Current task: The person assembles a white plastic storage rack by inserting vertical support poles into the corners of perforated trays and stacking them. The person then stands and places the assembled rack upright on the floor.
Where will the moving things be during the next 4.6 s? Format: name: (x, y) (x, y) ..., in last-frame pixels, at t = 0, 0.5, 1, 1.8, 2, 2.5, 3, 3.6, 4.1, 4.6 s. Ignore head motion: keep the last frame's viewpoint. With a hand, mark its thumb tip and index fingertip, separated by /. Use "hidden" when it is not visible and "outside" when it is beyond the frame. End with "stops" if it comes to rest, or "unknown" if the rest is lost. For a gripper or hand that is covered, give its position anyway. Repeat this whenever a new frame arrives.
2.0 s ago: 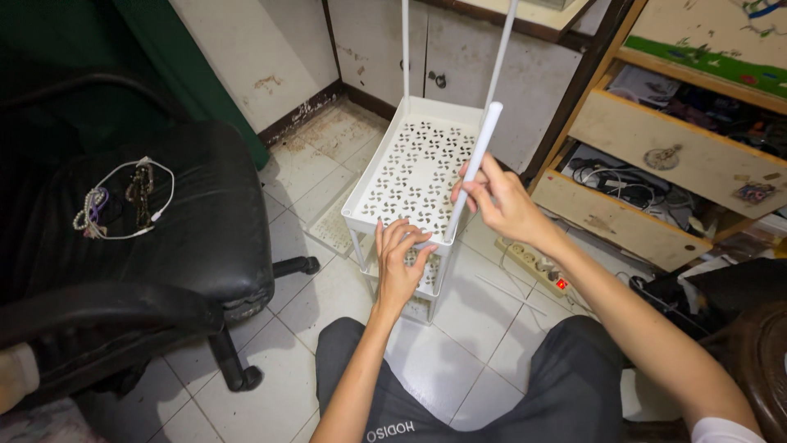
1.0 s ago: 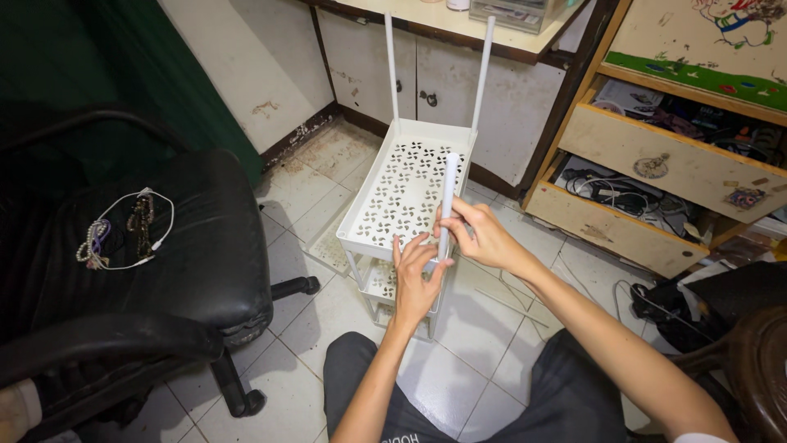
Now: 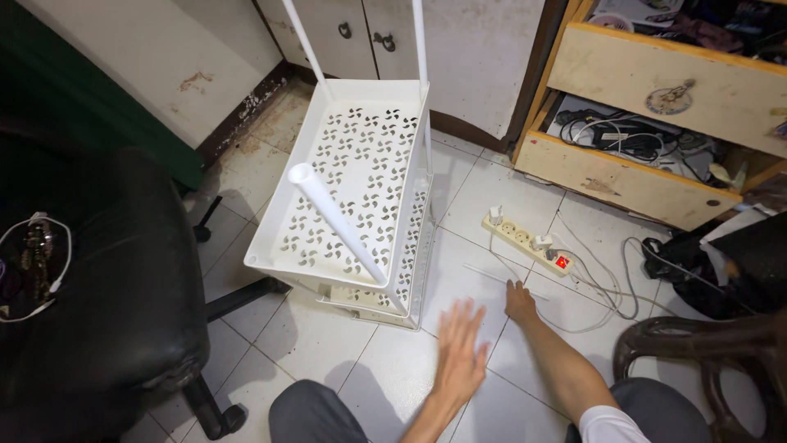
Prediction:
white tiered storage rack: (350, 209) (350, 209) (350, 209) (386, 217) (392, 221) (395, 220) (396, 221) (398, 215) (405, 211) (411, 195)
white support pole: (494, 278) (494, 299) (499, 261) (244, 260) (267, 256) (265, 289) (282, 258) (302, 246) (328, 220) (328, 220)
left hand: (482, 344)/(476, 307) (479, 327)/(469, 298) (436, 309)/(423, 293) (350, 305)/(315, 268) (351, 306)/(322, 269) (351, 315)/(323, 278) (342, 311)/(317, 272) (342, 313)/(312, 268) (351, 301)/(324, 260) (399, 270)/(376, 225)
right hand: (512, 304)/(510, 278) (503, 309)/(503, 300) (497, 264)/(495, 256) (297, 265)/(298, 247) (309, 266)/(309, 252) (299, 299)/(300, 289) (297, 290)/(297, 277) (297, 293)/(304, 283) (394, 294)/(392, 281) (488, 226)/(488, 222)

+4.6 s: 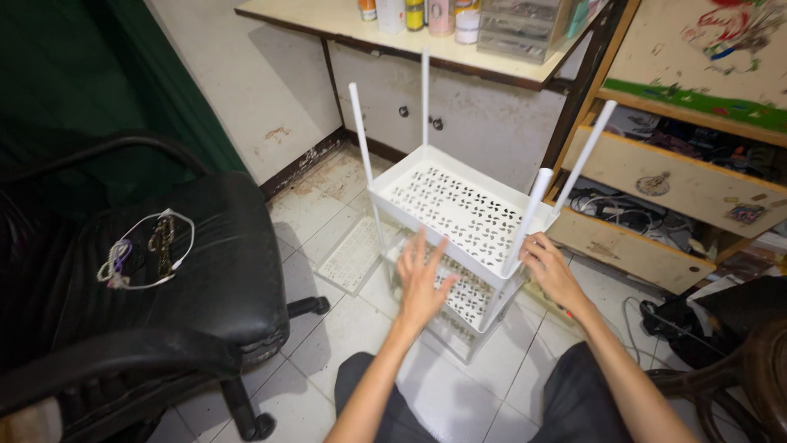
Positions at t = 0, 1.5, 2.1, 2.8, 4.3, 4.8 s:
white tiered storage rack: (455, 240) (513, 255) stops
white perforated tray: (357, 255) (357, 255) (357, 255) (370, 301) outside hidden
left hand: (459, 279)/(449, 242) (367, 322)/(355, 307) (385, 322)/(376, 302) (362, 320)/(339, 316) (279, 206)/(253, 201) outside
right hand: (525, 258)/(524, 257) (411, 378)/(393, 352) (406, 366)/(398, 336) (398, 343)/(397, 345) outside unknown

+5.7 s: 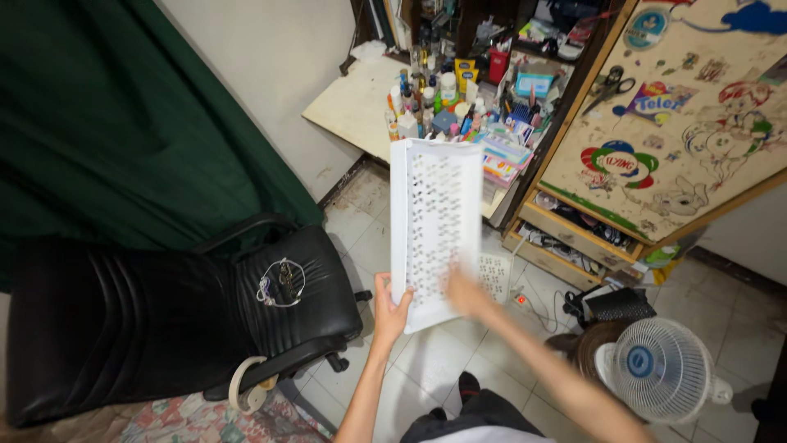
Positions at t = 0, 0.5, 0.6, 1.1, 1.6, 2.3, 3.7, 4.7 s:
white perforated tray: (437, 231) (497, 217) (506, 225) (514, 245) (518, 244) (501, 257) (481, 263) (482, 265)
left hand: (412, 287)/(397, 276) (475, 285)/(449, 258) (493, 292)/(469, 255) (453, 243)/(431, 230) (451, 254)/(443, 239) (431, 228)/(433, 224) (413, 273)/(415, 270) (416, 274)/(420, 275)
right hand: (440, 280)/(447, 259) (497, 224)/(490, 220) (523, 229)/(514, 221) (564, 242)/(553, 239) (516, 294)/(511, 277) (565, 301)/(560, 304) (541, 281)/(542, 282) (540, 282)/(540, 284)

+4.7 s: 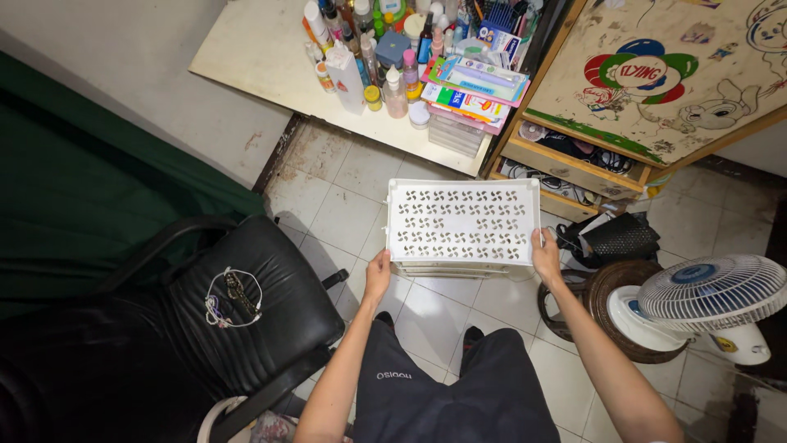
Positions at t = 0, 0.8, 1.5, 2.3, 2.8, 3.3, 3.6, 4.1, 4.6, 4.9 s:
white tiered storage rack: (455, 269) (455, 269) (345, 202) (343, 191) (442, 214) (472, 236) (492, 253) (516, 246) (463, 247) (452, 262)
white perforated tray: (464, 223) (457, 221) (464, 229) (460, 229) (464, 229) (448, 222) (450, 224) (457, 229) (420, 235) (418, 235)
left hand: (387, 252)/(392, 249) (375, 233)/(379, 226) (396, 210)/(401, 204) (391, 208)/(386, 190) (391, 250)/(373, 233) (501, 267)/(502, 253) (525, 268)/(528, 264) (532, 276)/(520, 275) (440, 319)/(447, 306) (437, 312)/(435, 302)
right hand: (535, 229)/(533, 230) (433, 193)/(436, 181) (399, 199)/(391, 195) (413, 194)/(411, 171) (534, 245)/(556, 239) (518, 273)/(514, 258) (515, 271)/(515, 265) (544, 233)/(543, 220) (483, 273)/(480, 261) (474, 296)/(470, 290)

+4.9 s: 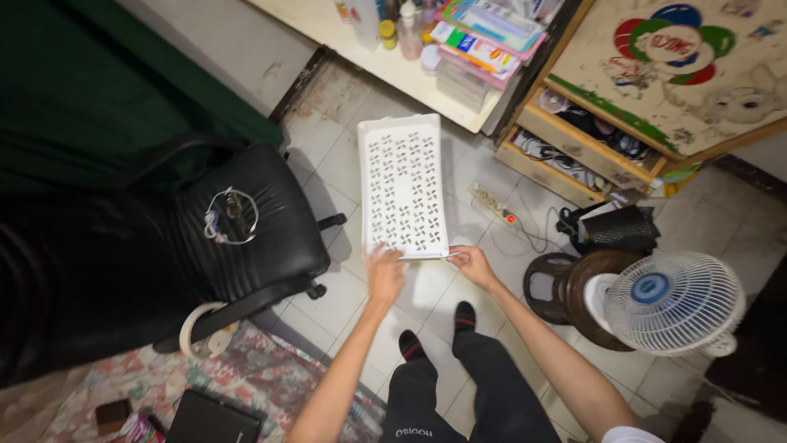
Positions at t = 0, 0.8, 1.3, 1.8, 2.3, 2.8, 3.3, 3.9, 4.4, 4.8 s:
white tiered storage rack: (403, 203) (397, 221) (403, 213) (401, 212) (403, 207) (405, 213) (398, 220) (394, 221) (395, 225) (411, 226)
white perforated tray: (403, 188) (394, 205) (401, 200) (402, 200) (404, 197) (405, 204) (397, 216) (394, 217) (396, 221) (411, 222)
left hand: (403, 264)/(404, 254) (430, 278)/(431, 275) (356, 259)/(360, 249) (357, 259)/(359, 249) (332, 282)/(347, 276) (367, 254)/(365, 243) (358, 242)/(366, 249) (352, 242)/(363, 250) (353, 243)/(361, 251) (368, 213)/(352, 210)
right hand: (449, 260)/(448, 254) (444, 257)/(439, 254) (440, 242)/(453, 225) (399, 239)/(414, 214) (341, 242)/(348, 216) (442, 246)/(448, 224) (429, 141)/(437, 141) (357, 130)/(362, 113) (353, 138)/(356, 126) (402, 154)/(403, 150)

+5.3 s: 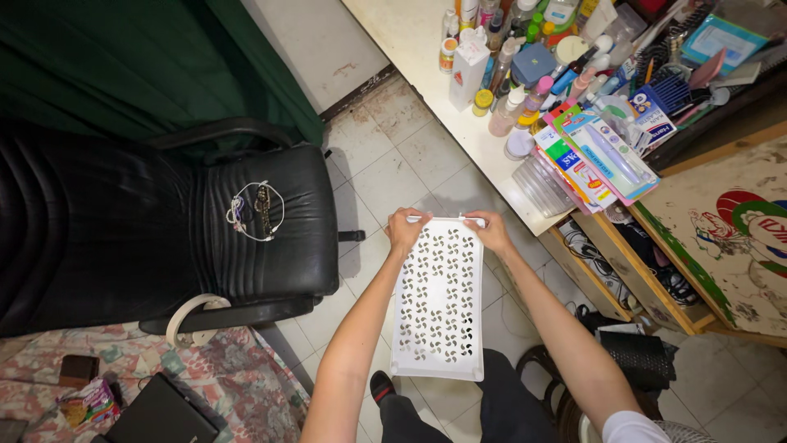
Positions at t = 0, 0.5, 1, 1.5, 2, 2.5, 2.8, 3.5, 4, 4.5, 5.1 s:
white tiered storage rack: (439, 299) (442, 297) (440, 297) (431, 283) (439, 270) (436, 249) (445, 255) (434, 261) (435, 274) stops
white perforated tray: (439, 297) (442, 294) (441, 295) (432, 280) (442, 267) (440, 245) (452, 244) (443, 245) (445, 258) stops
left hand: (432, 216)/(424, 217) (426, 220)/(428, 214) (414, 263)/(391, 238) (403, 298)/(395, 296) (400, 278)/(388, 277) (420, 277)/(397, 278) (394, 273)/(380, 255) (373, 283)/(371, 279) (372, 290)/(371, 285) (372, 324)/(357, 296) (346, 341)/(367, 328)
right hand: (466, 221)/(466, 215) (462, 219)/(461, 217) (472, 273)/(499, 249) (490, 326)/(496, 316) (480, 333)/(503, 314) (507, 278)/(510, 262) (522, 280)/(531, 271) (504, 294)/(510, 283) (505, 310)/(511, 296) (511, 327)/(525, 315) (532, 364)/(508, 343)

